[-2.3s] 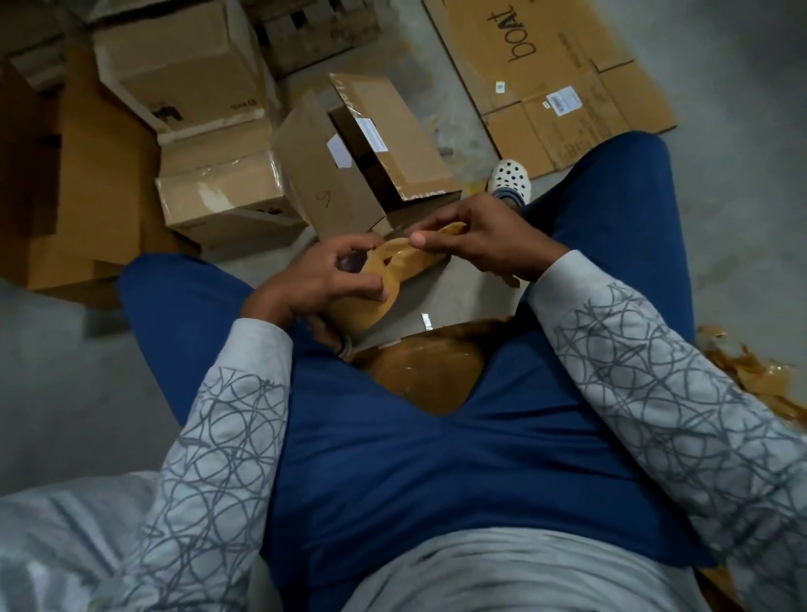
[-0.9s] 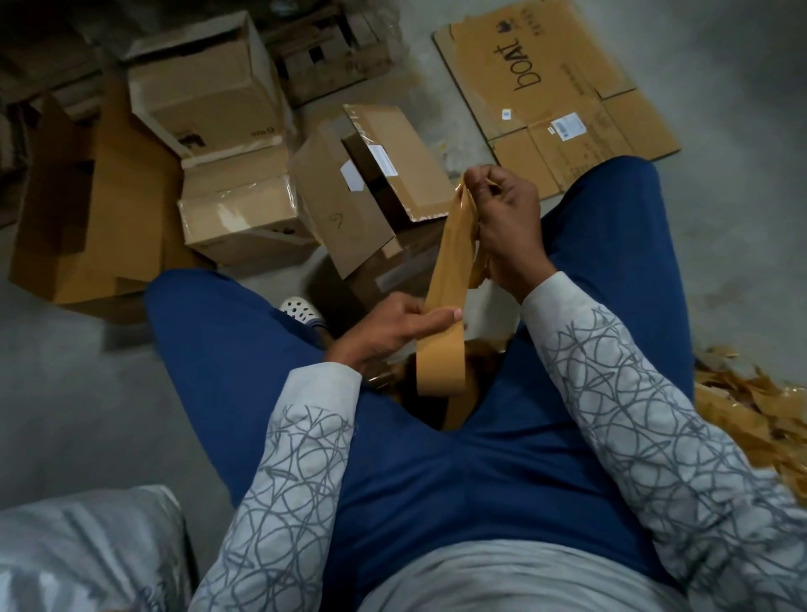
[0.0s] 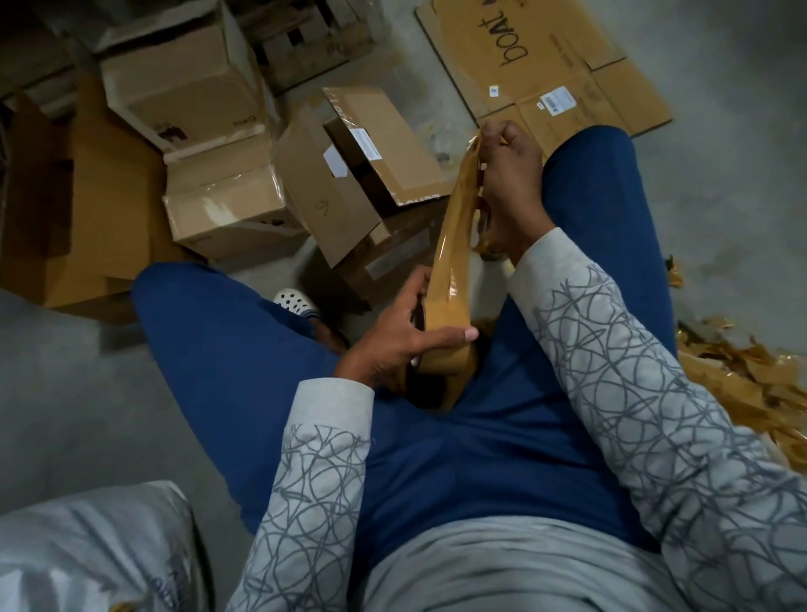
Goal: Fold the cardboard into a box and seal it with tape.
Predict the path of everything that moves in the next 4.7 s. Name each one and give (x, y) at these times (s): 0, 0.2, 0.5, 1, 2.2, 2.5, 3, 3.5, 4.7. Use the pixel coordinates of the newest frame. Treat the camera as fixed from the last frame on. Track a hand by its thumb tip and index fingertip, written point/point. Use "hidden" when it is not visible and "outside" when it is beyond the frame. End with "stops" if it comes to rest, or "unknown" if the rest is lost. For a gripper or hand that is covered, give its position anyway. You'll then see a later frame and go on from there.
brown packing tape roll: (444, 338) (419, 303) (379, 282) (361, 282) (351, 287) (354, 290) (353, 270) (354, 282) (319, 292)
left hand: (472, 335)/(452, 280) (442, 320)/(428, 274) (407, 299)/(393, 251) (387, 293)/(389, 250) (385, 279)/(374, 239) (381, 291)/(382, 252) (383, 285)/(366, 242) (382, 274)/(372, 240) (351, 273)/(349, 254)
right hand: (491, 122)/(473, 149) (464, 117)/(466, 135) (423, 213)/(455, 136) (402, 268)/(399, 252) (432, 211)/(429, 204) (436, 198)/(433, 202) (402, 228)/(421, 228) (411, 201)/(428, 198) (442, 201)/(435, 183)

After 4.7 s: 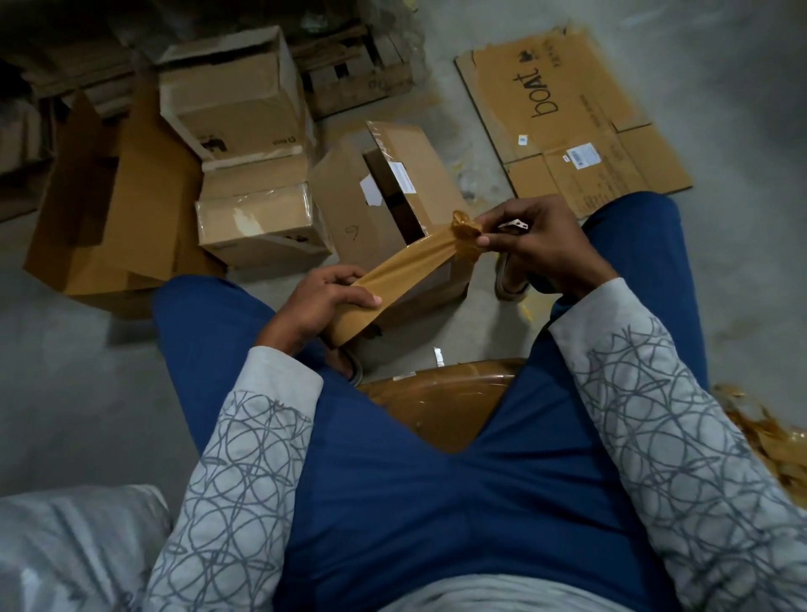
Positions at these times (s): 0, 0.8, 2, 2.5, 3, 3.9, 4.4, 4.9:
brown packing tape roll: (345, 315) (425, 297) (387, 316) (419, 316) (426, 275) (430, 331) (422, 240) (387, 168)
left hand: (381, 301)/(378, 281) (445, 274)/(440, 246) (410, 283)/(420, 262) (441, 288)/(433, 257) (444, 239)/(425, 231) (420, 252)/(419, 235) (369, 188)/(368, 188) (347, 128)/(347, 129)
right hand: (478, 243)/(473, 225) (448, 277)/(446, 254) (410, 291)/(422, 223) (426, 252)/(429, 237) (444, 212)/(447, 198) (439, 225)/(433, 179) (396, 251)/(417, 236) (377, 146)/(392, 177)

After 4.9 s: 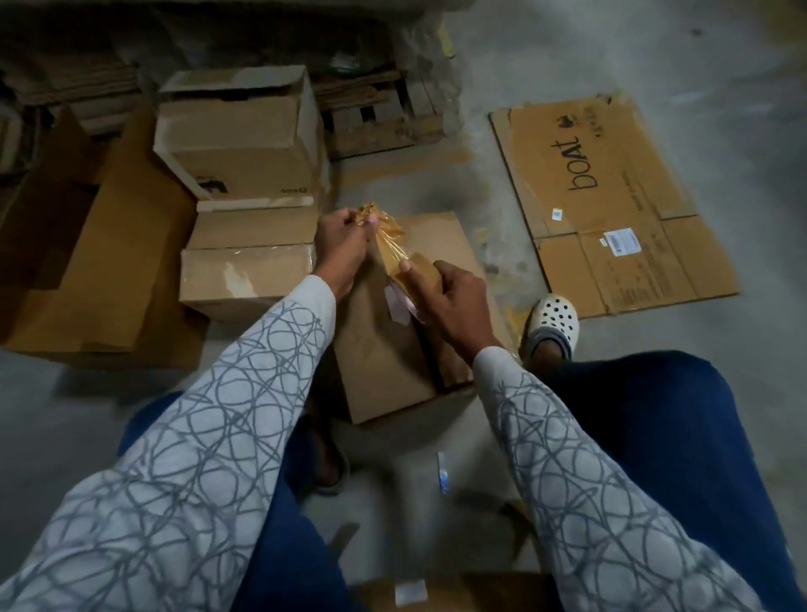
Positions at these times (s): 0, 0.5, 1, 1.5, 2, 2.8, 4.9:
brown packing tape roll: (417, 289) (397, 257) (397, 260) (398, 269) (423, 360) (431, 422) (446, 439)
blue utility knife: (443, 473) (443, 473) (443, 473) (443, 473) hidden hidden (508, 430)
left hand: (371, 218)/(370, 216) (379, 207)/(370, 204) (374, 229)/(355, 231) (396, 221)/(376, 254) (381, 227)/(375, 222) (418, 286)/(408, 249) (485, 436)/(417, 416)
right hand: (409, 264)/(421, 299) (382, 259)/(398, 234) (387, 266)/(396, 241) (384, 278)/(398, 246) (406, 357)/(426, 306) (417, 424)/(436, 362) (512, 440)/(517, 442)

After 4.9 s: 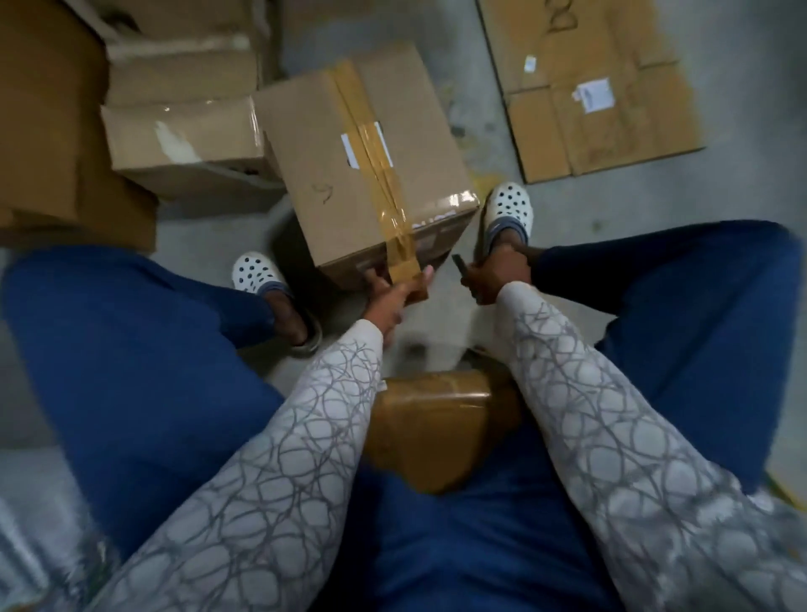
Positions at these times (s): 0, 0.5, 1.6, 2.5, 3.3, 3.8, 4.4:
brown packing tape roll: (405, 280) (413, 288) (420, 298) (431, 316) (445, 262) (459, 233) (484, 240)
blue utility knife: (463, 269) (448, 255) (419, 247) hidden (482, 204) (506, 172) (533, 169)
left hand: (438, 267)/(378, 267) (426, 271)/(415, 274) (433, 269)/(396, 255) (452, 298)/(414, 275) (399, 242)/(396, 196) (421, 160)/(432, 192) (471, 238)/(476, 223)
right hand: (464, 272)/(468, 274) (458, 250)/(446, 241) (427, 256)/(423, 242) (454, 258)/(455, 255) (503, 215)/(487, 222) (520, 176)/(496, 192) (550, 184)/(526, 198)

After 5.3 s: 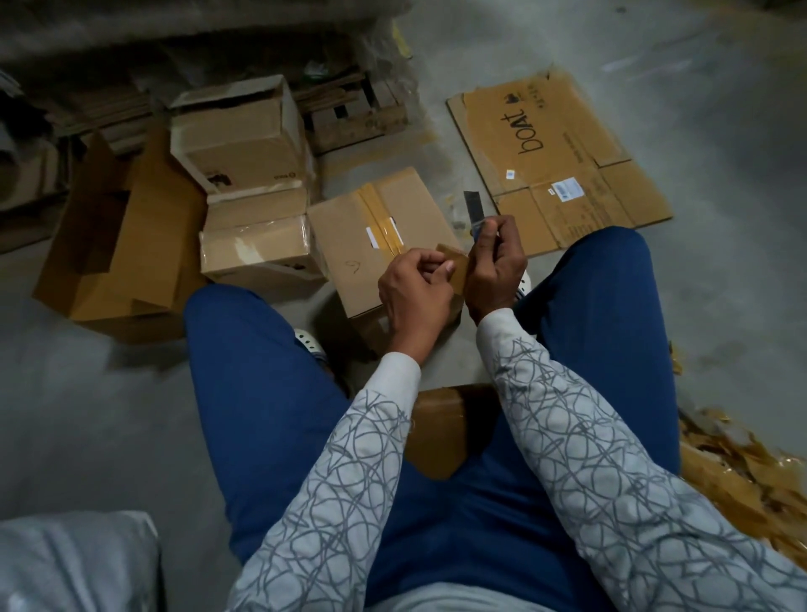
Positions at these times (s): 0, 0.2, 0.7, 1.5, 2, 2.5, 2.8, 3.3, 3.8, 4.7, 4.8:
blue utility knife: (477, 217) (480, 217) (468, 220) (488, 224) (477, 232) (450, 226) (457, 220) (480, 210) (480, 217) (455, 224) (450, 226)
left hand: (447, 264)/(442, 261) (448, 262)/(450, 260) (447, 267)/(450, 254) (460, 268)/(464, 262) (454, 283)/(456, 275) (436, 268)/(433, 258) (433, 273)/(432, 261) (442, 270)/(442, 264) (442, 269)/(445, 272) (428, 280)/(430, 268) (428, 277)/(430, 268)
right hand: (492, 224)/(478, 238) (497, 230)/(482, 242) (490, 227)/(479, 239) (506, 237)/(492, 247) (496, 243)/(483, 252) (472, 233)/(463, 244) (479, 232)/(467, 244) (495, 227)/(481, 240) (496, 231)/(481, 243) (477, 235)/(468, 243) (471, 236)/(465, 245)

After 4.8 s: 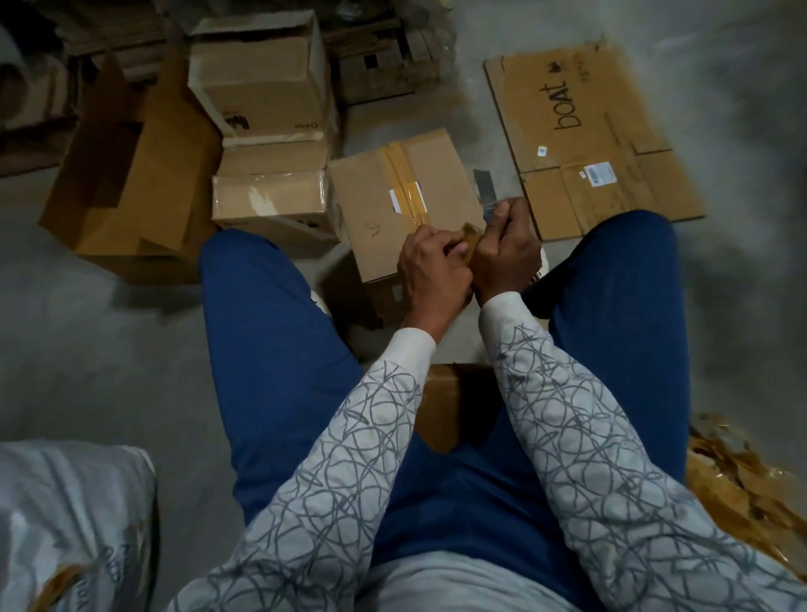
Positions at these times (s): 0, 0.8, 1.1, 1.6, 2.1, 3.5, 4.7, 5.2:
brown packing tape roll: (470, 245) (483, 247) (465, 273) (475, 275) (495, 237) (479, 241) (474, 243) (481, 238)
blue utility knife: (487, 196) (507, 195) (474, 214) (452, 239) (475, 204) (475, 196) stops
left hand: (455, 248)/(459, 239) (475, 268)/(475, 257) (451, 262)/(444, 258) (381, 278)/(358, 268) (353, 276)/(338, 277) (356, 289)/(346, 289) (469, 246)/(466, 211) (481, 242)/(467, 206)
right hand: (509, 208)/(499, 218) (529, 206)/(522, 216) (493, 218)/(488, 231) (464, 233)/(472, 236) (490, 215)/(497, 199) (485, 209)/(493, 198) (480, 210)/(492, 197) (476, 204)/(489, 205)

